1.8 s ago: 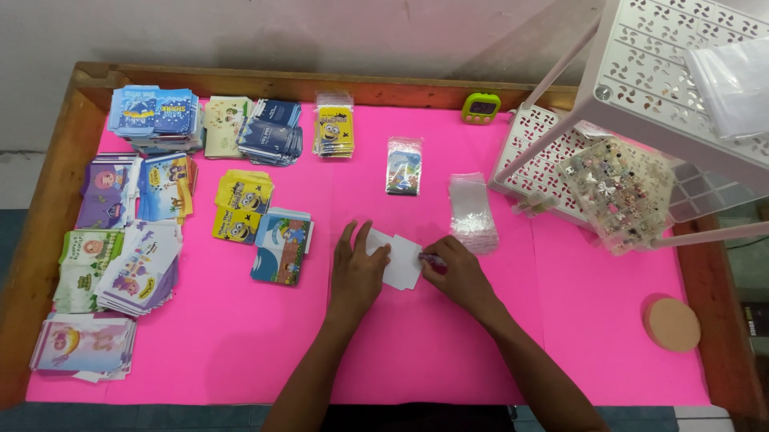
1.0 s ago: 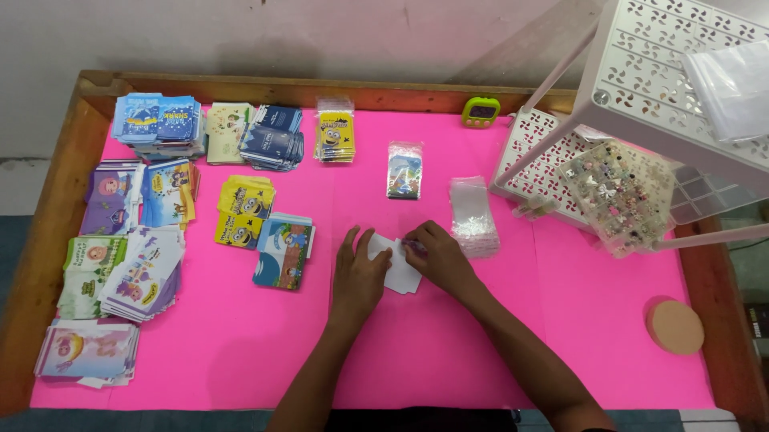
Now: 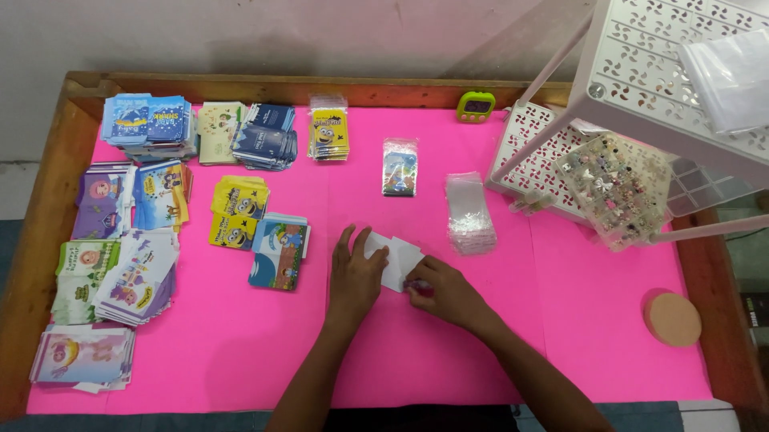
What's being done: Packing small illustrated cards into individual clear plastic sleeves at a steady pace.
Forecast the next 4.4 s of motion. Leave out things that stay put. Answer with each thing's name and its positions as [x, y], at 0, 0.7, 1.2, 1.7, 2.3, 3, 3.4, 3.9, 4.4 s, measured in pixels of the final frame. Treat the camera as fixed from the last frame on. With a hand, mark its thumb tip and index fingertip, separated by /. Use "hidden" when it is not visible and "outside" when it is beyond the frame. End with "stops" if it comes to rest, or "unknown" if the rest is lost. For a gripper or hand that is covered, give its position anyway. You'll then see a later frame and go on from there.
blue cartoon card envelope with white inside: [394, 260] [393, 263] [392, 263] [392, 263] [394, 262] [395, 261] [406, 273] [404, 270] [405, 266]
small purple glue stick: [418, 286] [416, 248] [409, 246] [403, 245] [421, 278] [425, 290] [507, 240] [537, 228] [526, 221]
left hand: [383, 259]/[385, 252] [384, 260]/[385, 253] [384, 260]/[385, 253] [385, 261]/[386, 252] [383, 260]/[385, 253] [385, 259]/[386, 240] [397, 261]/[403, 244] [419, 325]/[415, 255] [418, 310]/[416, 253]
right hand: [409, 291]/[409, 281] [406, 249]/[409, 243] [400, 246]/[403, 239] [394, 244]/[396, 237] [415, 281]/[415, 272] [415, 297]/[411, 281] [496, 247]/[506, 234] [519, 229]/[543, 221] [511, 238]/[544, 239]

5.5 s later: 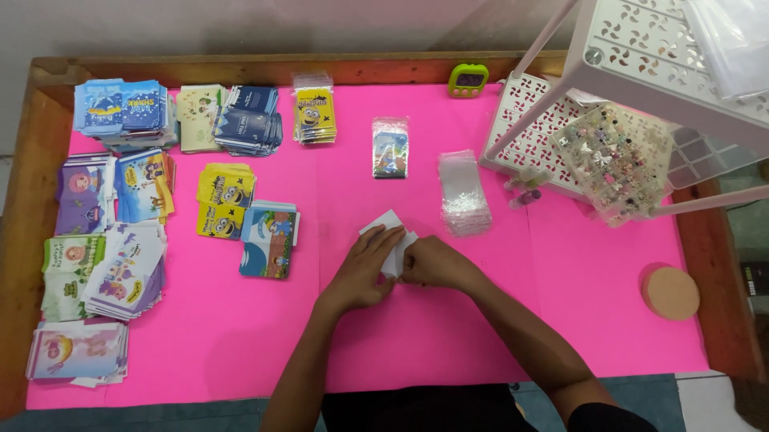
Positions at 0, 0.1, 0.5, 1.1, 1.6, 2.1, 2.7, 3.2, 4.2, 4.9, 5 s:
blue cartoon card envelope with white inside: [392, 244] [391, 244] [394, 247] [391, 245] [394, 247] [396, 251] [406, 260] [409, 263] stops
left hand: [392, 280]/[401, 234] [392, 281]/[401, 235] [391, 284]/[400, 236] [390, 283]/[400, 235] [390, 284]/[403, 242] [401, 276]/[407, 246] [400, 254]/[400, 235] [400, 255]/[399, 247] stops
right hand: [400, 280]/[412, 280] [399, 280]/[414, 280] [421, 266]/[429, 266] [401, 282]/[410, 281] [418, 267]/[427, 268] [431, 245]/[440, 244] [422, 247]/[412, 232] [422, 246]/[419, 240] [413, 243]/[420, 248] [406, 244]/[415, 250] [416, 245]/[423, 250]

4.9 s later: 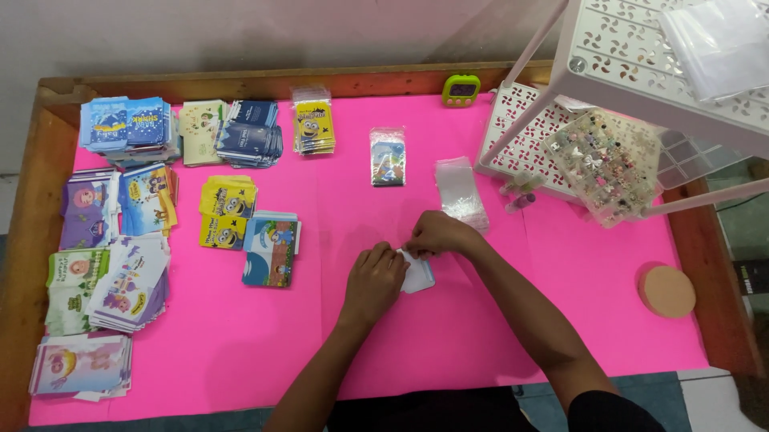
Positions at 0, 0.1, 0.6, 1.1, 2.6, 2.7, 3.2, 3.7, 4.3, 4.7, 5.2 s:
blue cartoon card envelope with white inside: [411, 271] [411, 271] [412, 271] [413, 272] [406, 275] [408, 274] [396, 266] [386, 242] [403, 237] [394, 230] [395, 230]
left hand: [406, 264]/[400, 257] [405, 263]/[402, 254] [406, 264]/[407, 251] [407, 261]/[403, 247] [394, 258]/[391, 261] [397, 261]/[392, 261] [382, 246]/[386, 243] [363, 231]/[365, 228] [382, 239]/[396, 232] [392, 242]/[382, 237] [388, 240]/[386, 241]
right hand: [407, 250]/[416, 256] [417, 250]/[424, 255] [423, 243]/[424, 236] [419, 252]/[421, 246] [407, 237]/[420, 234] [408, 239]/[420, 235] [418, 229]/[410, 223] [407, 250]/[396, 248] [409, 236]/[420, 205] [400, 248]/[417, 207] [405, 245]/[416, 211]

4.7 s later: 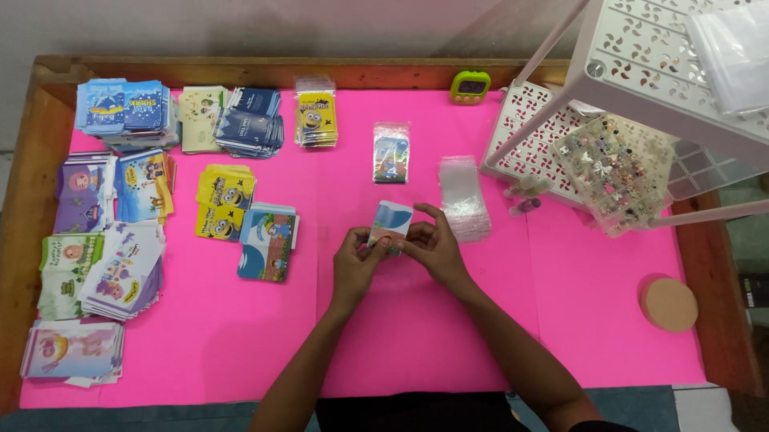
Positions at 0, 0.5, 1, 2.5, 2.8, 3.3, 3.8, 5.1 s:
blue cartoon card envelope with white inside: [390, 227] [391, 228] [387, 238] [383, 267] [363, 253] [391, 240] [390, 264] [389, 251]
left hand: [387, 240]/[378, 234] [383, 237]/[381, 238] [374, 236]/[377, 238] [380, 241]/[383, 244] [351, 230]/[354, 231] [422, 271]/[417, 252] [384, 241]/[383, 240] [372, 230]/[372, 228]
right hand: [395, 246]/[415, 205] [401, 243]/[414, 208] [401, 241]/[399, 226] [397, 256]/[399, 264] [396, 263]/[399, 271] [407, 234]/[398, 237] [396, 248]/[390, 251] [390, 254]/[393, 242]

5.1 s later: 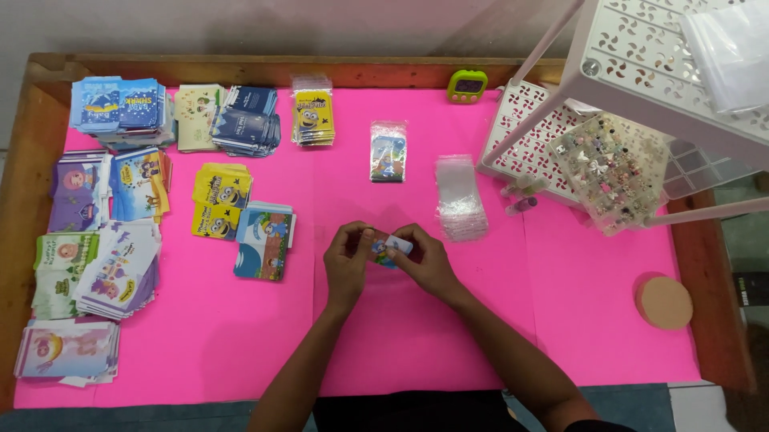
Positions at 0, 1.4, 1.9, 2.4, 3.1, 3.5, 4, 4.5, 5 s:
blue cartoon card envelope with white inside: [387, 250] [389, 222] [402, 255] [378, 260] [380, 268] [374, 259] [391, 271] [396, 278] [380, 261]
left hand: [369, 228]/[370, 226] [375, 236]/[371, 229] [384, 249]/[385, 245] [377, 239]/[377, 235] [380, 239]/[381, 240] [363, 231]/[365, 233] [380, 239]/[379, 233] [392, 246]/[391, 247] [362, 234]/[366, 236]
right hand: [388, 252]/[391, 241] [405, 237]/[423, 210] [413, 228]/[410, 215] [397, 248]/[396, 243] [396, 257]/[397, 261] [394, 250]/[392, 247] [393, 250]/[388, 250] [396, 251]/[394, 258] [400, 257]/[400, 262]

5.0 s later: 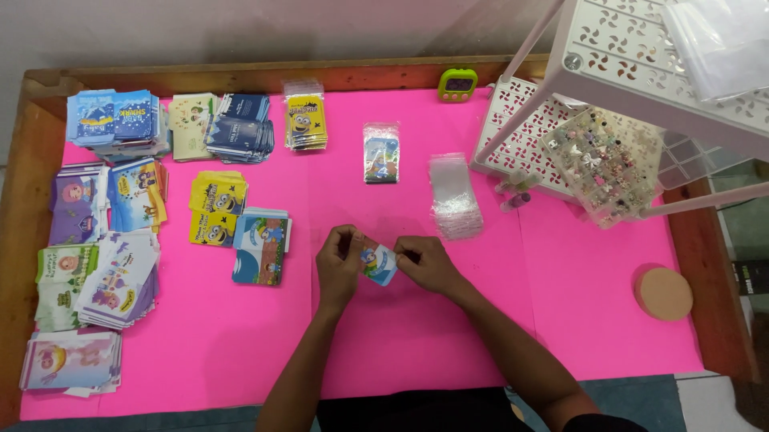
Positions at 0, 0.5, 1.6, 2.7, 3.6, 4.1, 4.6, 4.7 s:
blue cartoon card envelope with white inside: [376, 262] [388, 264] [386, 253] [390, 251] [382, 230] stops
clear plastic sleeve: hidden [450, 186] [348, 214] [365, 227] [378, 227] [391, 231] stops
left hand: [357, 235]/[361, 237] [381, 239]/[380, 238] [334, 227]/[334, 212] [361, 230]/[362, 217] [383, 240]/[377, 231] [370, 231]/[369, 231] [373, 233]/[371, 233] [375, 236]/[369, 235]
right hand: [396, 257]/[396, 262] [441, 209]/[447, 199] [378, 256]/[391, 229] [391, 245]/[398, 235] [400, 237]/[402, 225] [398, 241]/[400, 230] stops

